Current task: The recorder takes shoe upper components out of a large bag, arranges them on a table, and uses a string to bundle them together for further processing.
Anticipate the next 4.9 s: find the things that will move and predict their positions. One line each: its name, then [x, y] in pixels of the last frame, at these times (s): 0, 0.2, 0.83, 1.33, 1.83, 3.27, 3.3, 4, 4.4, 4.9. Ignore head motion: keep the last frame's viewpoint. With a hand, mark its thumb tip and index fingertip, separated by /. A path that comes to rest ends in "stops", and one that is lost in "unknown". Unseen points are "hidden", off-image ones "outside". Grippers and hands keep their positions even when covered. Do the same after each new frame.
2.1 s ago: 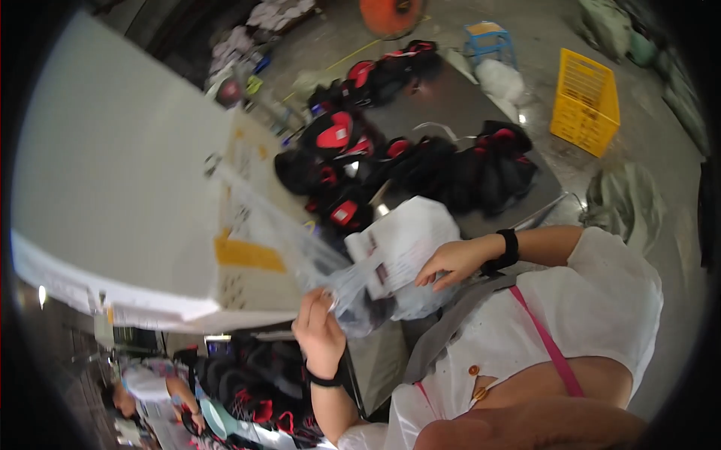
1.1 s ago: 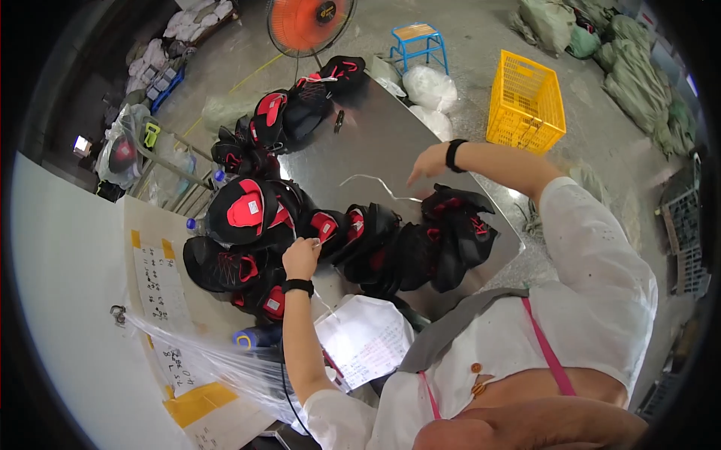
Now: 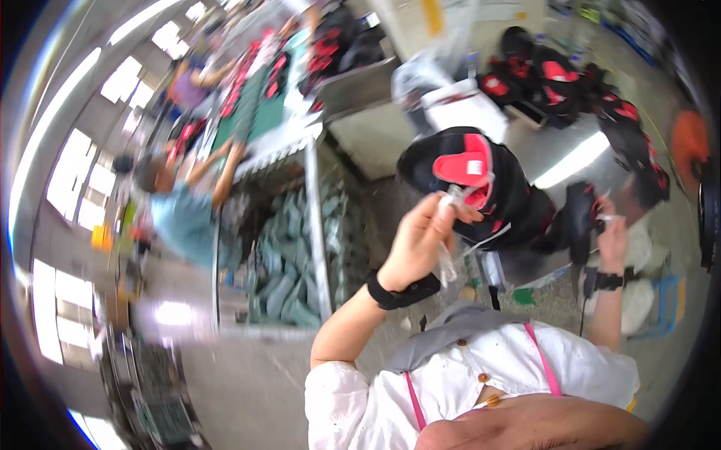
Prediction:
bundle of black and red shoe uppers: [507, 202] [409, 301] [338, 439] [212, 414] [184, 391] [134, 300] [132, 297] [136, 272] [144, 238] [148, 198]
white string: [453, 219] [327, 352] outside outside [219, 423] hidden hidden [143, 263] [135, 246] [139, 196]
left hand: [445, 206]/[460, 218] [299, 363]/[319, 358] outside outside [211, 421]/[208, 416] [151, 328]/[150, 325] [147, 323]/[146, 321] [134, 280]/[136, 282] [139, 244]/[140, 246] [145, 191]/[146, 193]
right hand: [620, 218]/[604, 203] [586, 211]/[569, 226] [287, 397]/[298, 404] [190, 357]/[192, 363] [185, 372]/[185, 379] [137, 296]/[138, 300] [135, 294]/[137, 297] [135, 255]/[136, 259] [148, 227]/[149, 230] [155, 189]/[155, 191]

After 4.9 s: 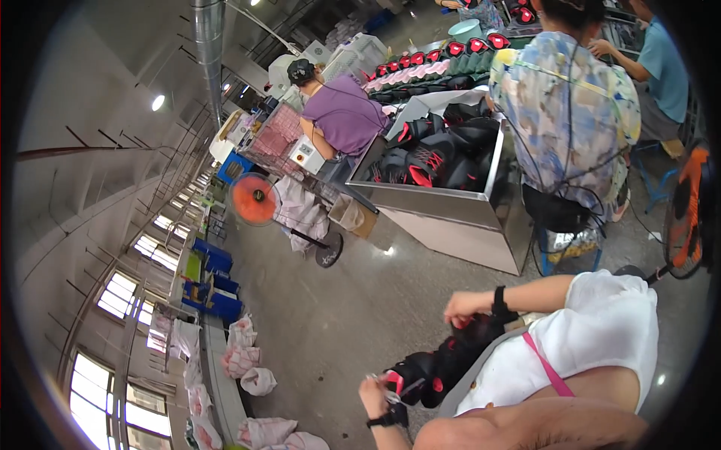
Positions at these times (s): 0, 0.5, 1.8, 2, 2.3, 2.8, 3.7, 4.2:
bundle of black and red shoe uppers: [442, 362] [370, 113] [459, 125] [466, 130] [474, 140] [474, 140] hidden hidden
white string: [390, 394] [338, 168] [452, 240] [480, 303] [528, 365] [597, 408] hidden hidden
left hand: [370, 379]/[378, 380] [323, 169]/[330, 166] [479, 157]/[478, 156] [476, 158]/[478, 155] [522, 286]/[530, 287] [589, 365]/[581, 363] unknown
right hand: [447, 314]/[451, 322] [432, 102]/[427, 107] [455, 301]/[454, 307] [494, 420]/[484, 418] outside outside unknown

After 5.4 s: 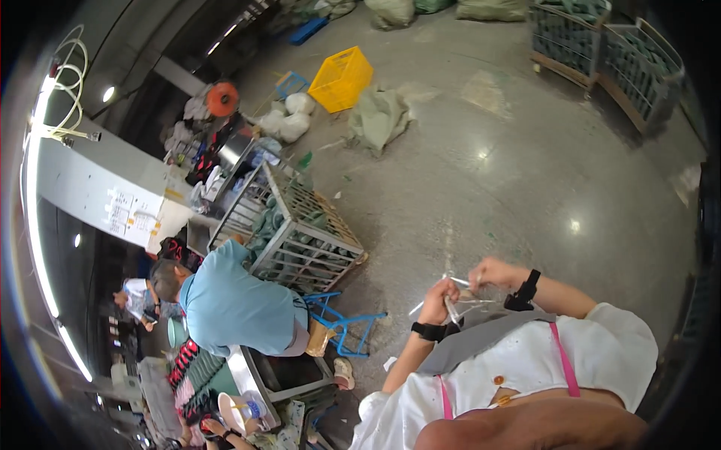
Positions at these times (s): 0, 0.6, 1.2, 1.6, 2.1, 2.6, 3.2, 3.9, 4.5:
white string: [456, 295] [408, 179] [349, 134] [324, 139] [301, 123] [274, 117] [268, 107] [266, 105] [272, 109]
left hand: [451, 285]/[456, 288] [408, 185]/[410, 177] [350, 139]/[353, 139] [322, 138]/[323, 137] [296, 118]/[295, 119] [270, 112]/[271, 112] [267, 106]/[267, 105] [262, 108]/[262, 109] [258, 135]/[247, 144]
right hand: [476, 273]/[480, 281] [407, 180]/[409, 182] [348, 132]/[352, 135] [327, 140]/[332, 141] [308, 118]/[308, 118] [290, 113]/[290, 113] [271, 108]/[270, 110] [270, 103]/[270, 105] [273, 105]/[274, 106]

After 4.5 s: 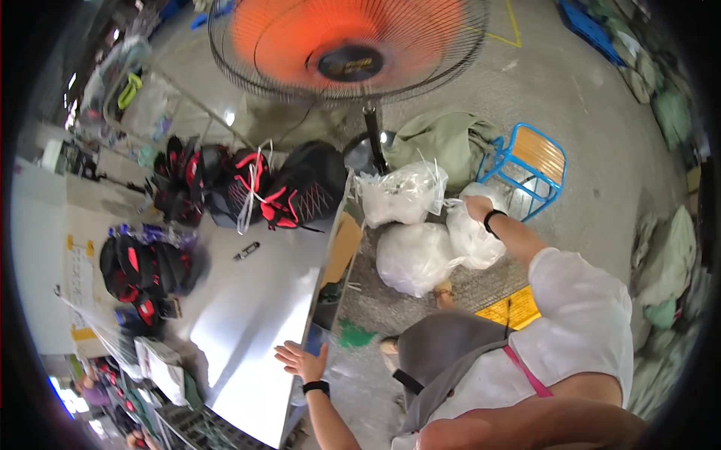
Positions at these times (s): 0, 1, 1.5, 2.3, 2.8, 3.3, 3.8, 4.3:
large green woven sack: [458, 406] [458, 406] [458, 406] [458, 406] [442, 419] [437, 428] [459, 445] [464, 442]
left hand: [326, 349]/[281, 344] [336, 345]/[289, 341] [333, 332]/[294, 326] [478, 448]/[478, 448] [425, 433]/[424, 433] [431, 448]/[434, 446] outside outside/[496, 449]
right hand: [467, 205]/[466, 203] [422, 181]/[421, 181] [440, 282]/[437, 281] [435, 370]/[435, 366] [412, 377]/[414, 373] [393, 406]/[393, 402] outside [523, 443]/[522, 437]

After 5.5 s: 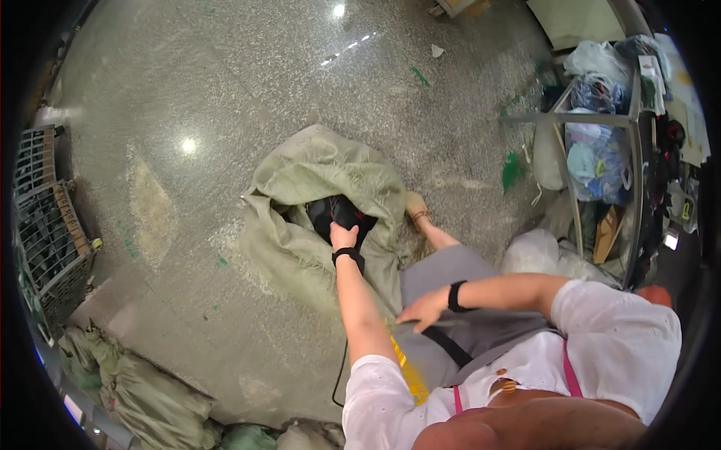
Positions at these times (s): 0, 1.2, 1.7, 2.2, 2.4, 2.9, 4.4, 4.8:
large green woven sack: [321, 219] [322, 226] [345, 160] [348, 136] [319, 256] [347, 266] hidden hidden
large bundle of black and red shoe uppers: [338, 216] hidden outside hidden hidden hidden [687, 213] [657, 171]
left hand: [355, 226]/[332, 222] outside outside unknown
right hand: [418, 332]/[397, 322] [481, 143]/[476, 154] [599, 75]/[589, 89] [530, 92]/[539, 90] [406, 209]/[399, 203] [449, 234]/[450, 232] [660, 279]/[662, 259] [672, 242]/[674, 243]

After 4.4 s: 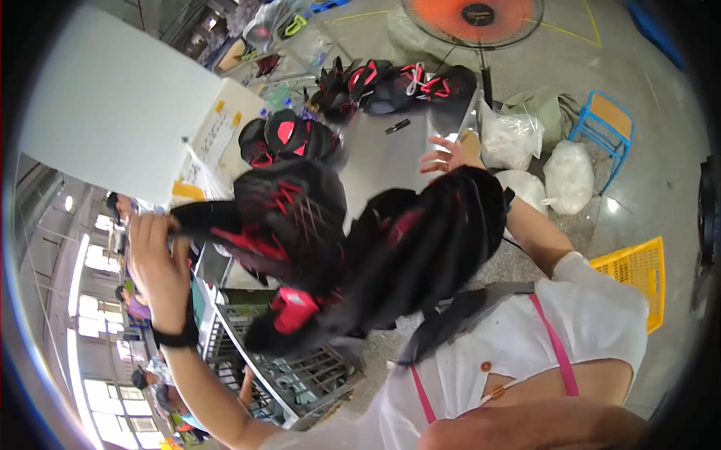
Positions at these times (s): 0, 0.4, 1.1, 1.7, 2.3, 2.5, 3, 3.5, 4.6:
large bundle of black and red shoe uppers: [355, 253] [338, 218] [342, 207] [353, 202] [336, 205] [343, 210] [334, 184] [349, 180] [343, 193]
left hand: [183, 246]/[172, 237] [254, 187]/[249, 181] [393, 280]/[366, 268] [352, 287]/[337, 281] [328, 247]/[311, 236] [318, 224]/[305, 213] [325, 192]/[321, 176] [336, 187]/[326, 168] [332, 184]/[334, 182]
right hand: [455, 146]/[429, 159] [405, 213]/[397, 186] [417, 214]/[417, 169] [407, 159]/[403, 141] [335, 169]/[316, 168] [310, 200]/[304, 202] [339, 144]/[338, 143] [347, 143]/[351, 140] [333, 173]/[336, 168]

